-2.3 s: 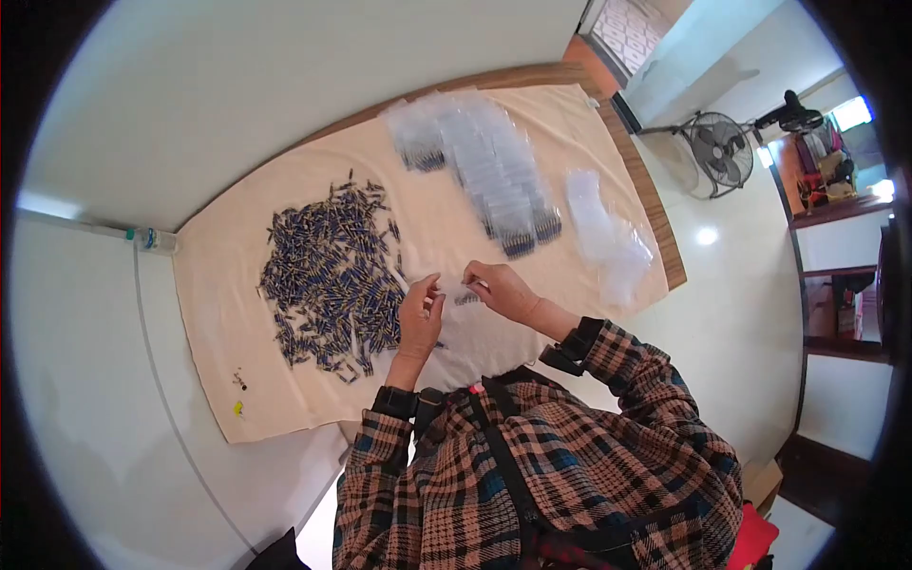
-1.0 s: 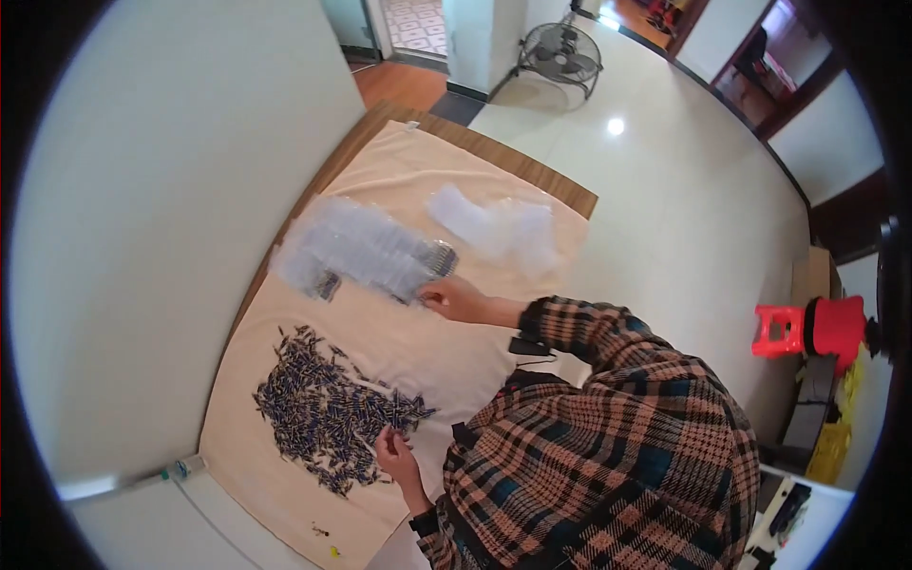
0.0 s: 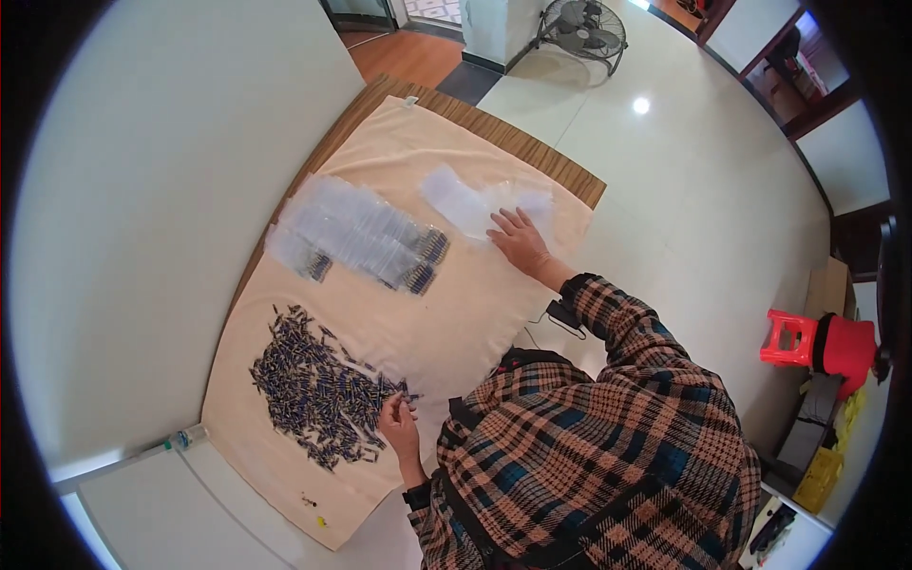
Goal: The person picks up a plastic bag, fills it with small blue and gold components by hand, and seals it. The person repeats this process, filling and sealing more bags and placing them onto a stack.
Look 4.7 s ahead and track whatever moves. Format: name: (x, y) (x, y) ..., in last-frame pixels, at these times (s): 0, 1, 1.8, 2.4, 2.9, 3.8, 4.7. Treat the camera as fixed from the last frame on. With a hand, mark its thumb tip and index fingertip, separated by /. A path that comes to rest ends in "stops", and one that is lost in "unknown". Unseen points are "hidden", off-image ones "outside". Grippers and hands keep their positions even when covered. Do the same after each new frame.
clear plastic bag: (524, 221) (523, 221) (415, 373) (397, 371) (387, 361) (394, 365) (401, 364)
left hand: (402, 402)/(402, 393) (405, 406)/(404, 398) (420, 377)/(425, 361) (395, 375)/(387, 366) (393, 362)/(394, 363) (396, 364)/(392, 368) (390, 365)/(384, 359)
right hand: (500, 241)/(495, 233) (523, 187)/(525, 185) (420, 350)/(419, 339) (417, 361)/(429, 355) (406, 365)/(410, 355) (414, 360)/(411, 354) (426, 364)/(419, 356)

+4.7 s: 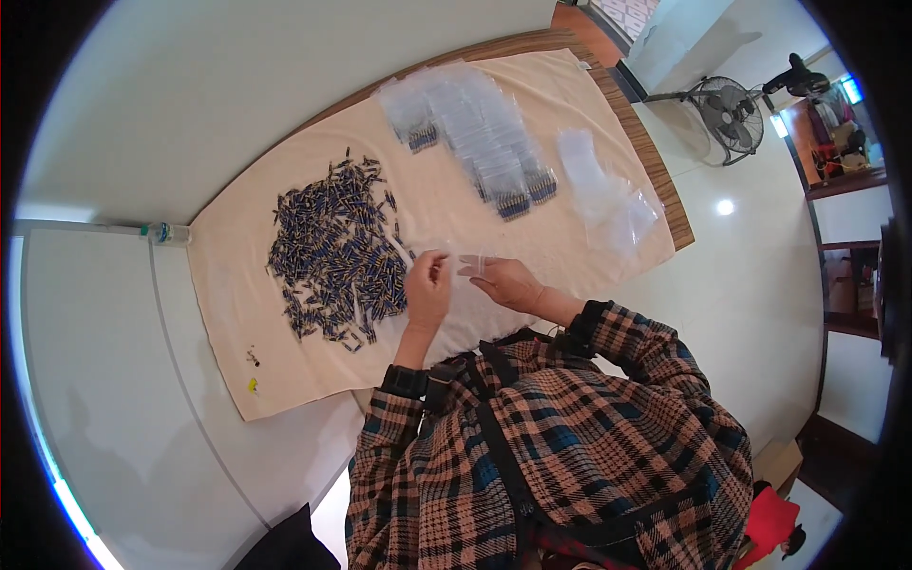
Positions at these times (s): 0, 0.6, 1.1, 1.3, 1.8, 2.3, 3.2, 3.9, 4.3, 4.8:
clear plastic bag: (462, 268) (466, 280) (470, 279) (479, 272) stops
left hand: (446, 263)/(443, 256) (444, 279)/(447, 285) (447, 280)/(449, 287) (456, 278)/(457, 286) (452, 307)/(456, 300) (389, 306)/(375, 287) (405, 295)/(381, 276) (404, 297)/(403, 288) stops
right hand: (475, 284)/(472, 273) (480, 279)/(469, 278) (492, 264)/(488, 262) (503, 262)/(503, 257) (509, 259)/(514, 248) (475, 274)/(471, 254) (394, 297)/(395, 280) (412, 290)/(416, 290) stops

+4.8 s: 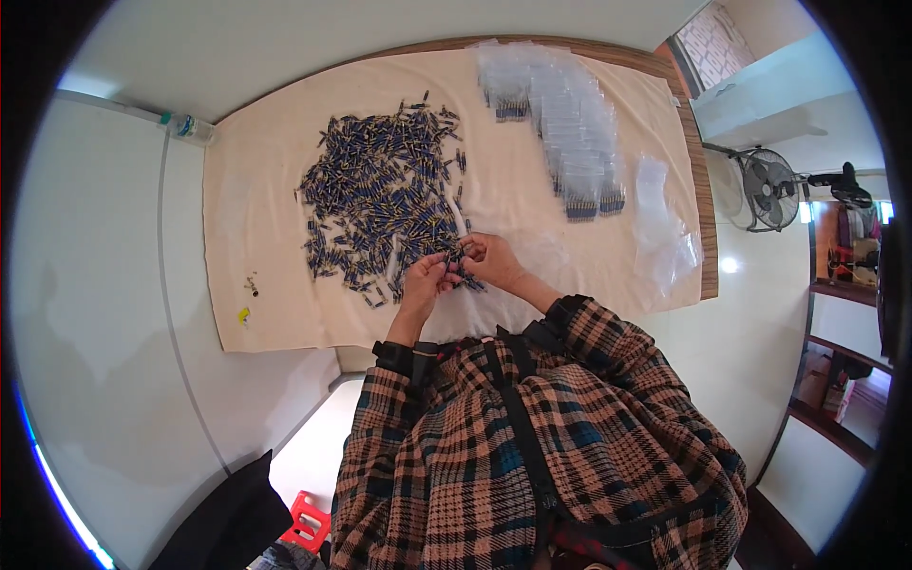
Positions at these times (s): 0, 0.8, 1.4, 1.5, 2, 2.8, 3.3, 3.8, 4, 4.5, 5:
bunch of blue and gold components: (449, 261) (458, 265) (475, 255) (483, 253) (501, 252) (515, 282) (575, 255) (564, 247) (559, 255) (550, 265) (549, 269)
left hand: (442, 261)/(448, 254) (453, 258)/(462, 255) (471, 257)/(475, 246) (478, 261)/(482, 251) (502, 259)/(510, 265) (514, 285)/(515, 294) (520, 285)/(513, 280) (522, 294)/(515, 276) stops
right hand: (465, 260)/(467, 255) (468, 271)/(467, 267) (488, 264)/(487, 257) (492, 257)/(491, 252) (506, 251)/(499, 255) (521, 274)/(519, 274) (585, 253)/(581, 253) (574, 243)/(570, 244) (568, 251)/(564, 251) (562, 262)/(560, 259) (567, 266)/(563, 252)

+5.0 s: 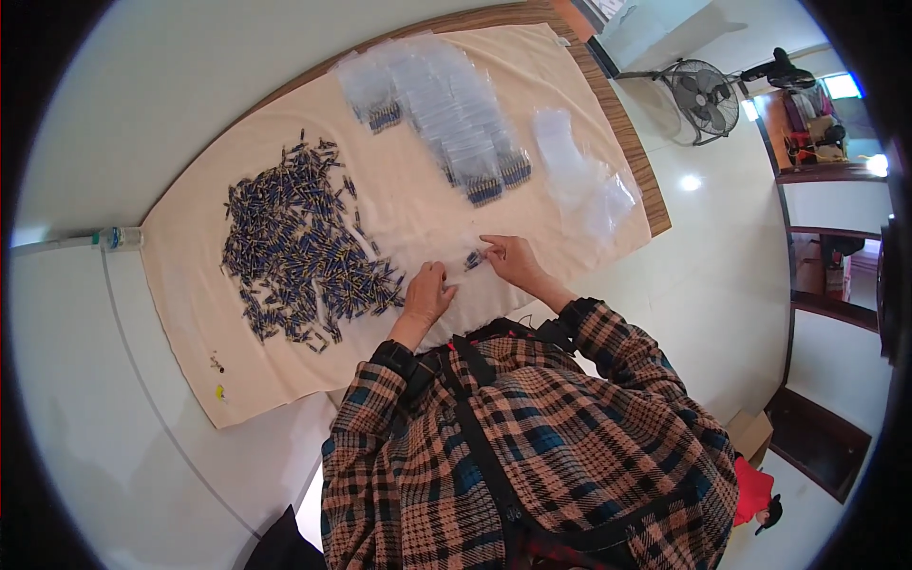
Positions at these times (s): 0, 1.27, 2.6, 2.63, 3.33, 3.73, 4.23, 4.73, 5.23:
bunch of blue and gold components: hidden hidden (368, 275) (369, 275) (372, 276) (362, 276) (366, 279) (382, 285) (387, 287)
left hand: (454, 288)/(443, 276) (389, 298)/(362, 282) (362, 282)/(361, 275) (362, 282)/(361, 275) (368, 277)/(369, 271) (353, 277)/(361, 276) (359, 277)/(366, 276) (380, 284)/(388, 284) (385, 287)/(395, 280)
right hand: (491, 252)/(483, 239) (410, 288)/(397, 263) (379, 271)/(374, 274) (380, 271)/(375, 273) (378, 275)/(372, 283) (379, 274)/(373, 276) (384, 283)/(383, 274) (387, 283)/(378, 279) (389, 282)/(386, 283)

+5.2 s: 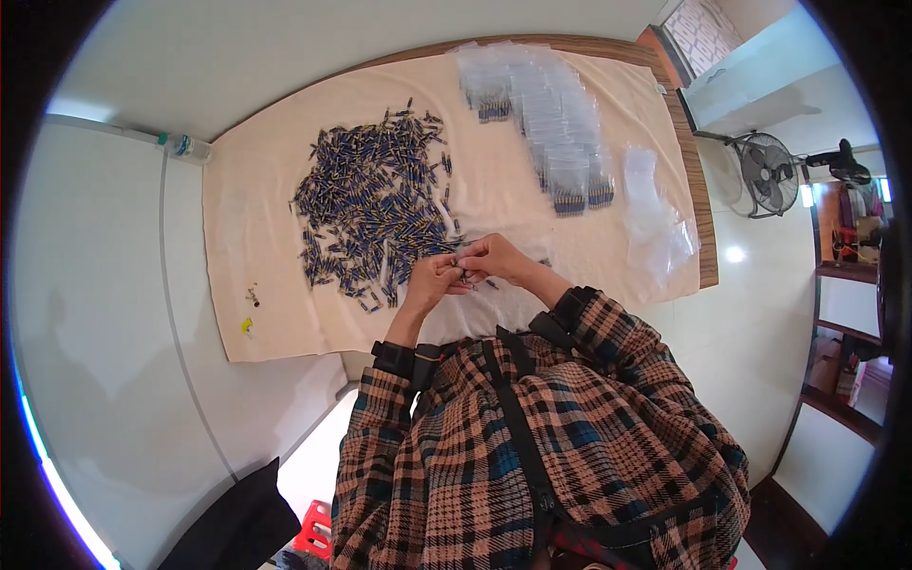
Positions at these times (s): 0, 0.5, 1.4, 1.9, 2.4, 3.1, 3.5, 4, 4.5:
bunch of blue and gold components: (459, 266) (465, 270) (489, 281) (571, 248) (553, 254) (538, 256) stops
left hand: (459, 265)/(468, 262) (462, 271)/(469, 271) (486, 281)/(492, 265) (514, 277)/(503, 271) (513, 282)/(501, 270) (514, 281)/(503, 270) (513, 279)/(504, 270) (514, 273)/(507, 266) (445, 273)/(430, 258)
right hand: (463, 262)/(459, 263) (463, 259)/(462, 260) (494, 274)/(493, 272) (580, 245)/(578, 243) (557, 249)/(555, 248) (544, 251)/(543, 251) (544, 259)/(544, 257) (549, 259)/(551, 254) (477, 275)/(475, 253)

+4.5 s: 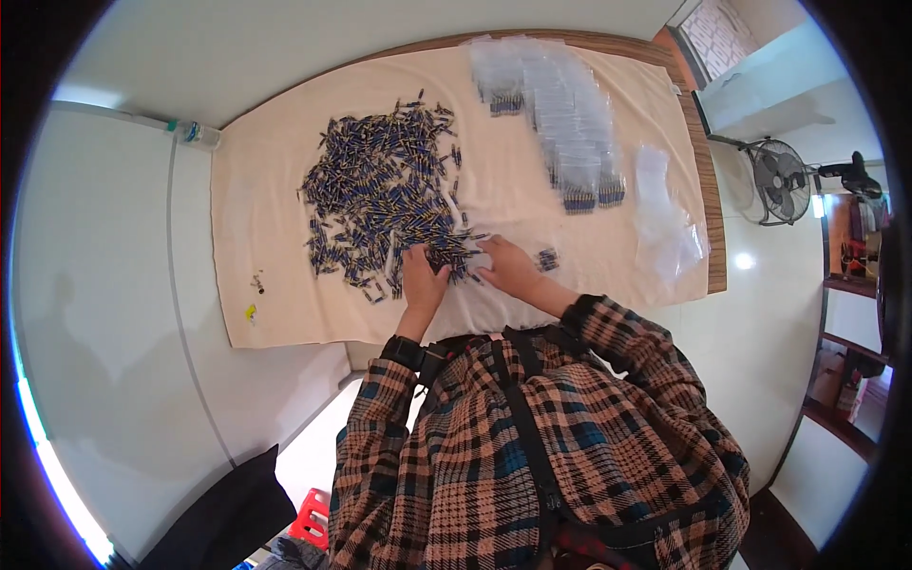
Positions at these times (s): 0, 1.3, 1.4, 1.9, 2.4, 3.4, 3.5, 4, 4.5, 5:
bunch of blue and gold components: hidden (443, 242) (444, 242) (448, 240) (450, 242) (443, 256) (442, 257) (503, 243) (555, 242) (542, 245)
left hand: (450, 266)/(436, 251) (441, 247)/(442, 244) (440, 247)/(442, 244) (447, 245)/(447, 238) (449, 242)/(450, 241) (440, 253)/(440, 255) (441, 253)/(441, 255) (498, 244)/(497, 246) (540, 252)/(543, 242) (538, 248)/(539, 247)
right hand: (483, 269)/(482, 247) (450, 243)/(445, 243) (452, 241)/(445, 241) (457, 240)/(446, 238) (457, 246)/(452, 244) (460, 261)/(460, 252) (462, 260)/(461, 247) (513, 245)/(509, 245) (567, 243)/(563, 244) (555, 244)/(551, 243)

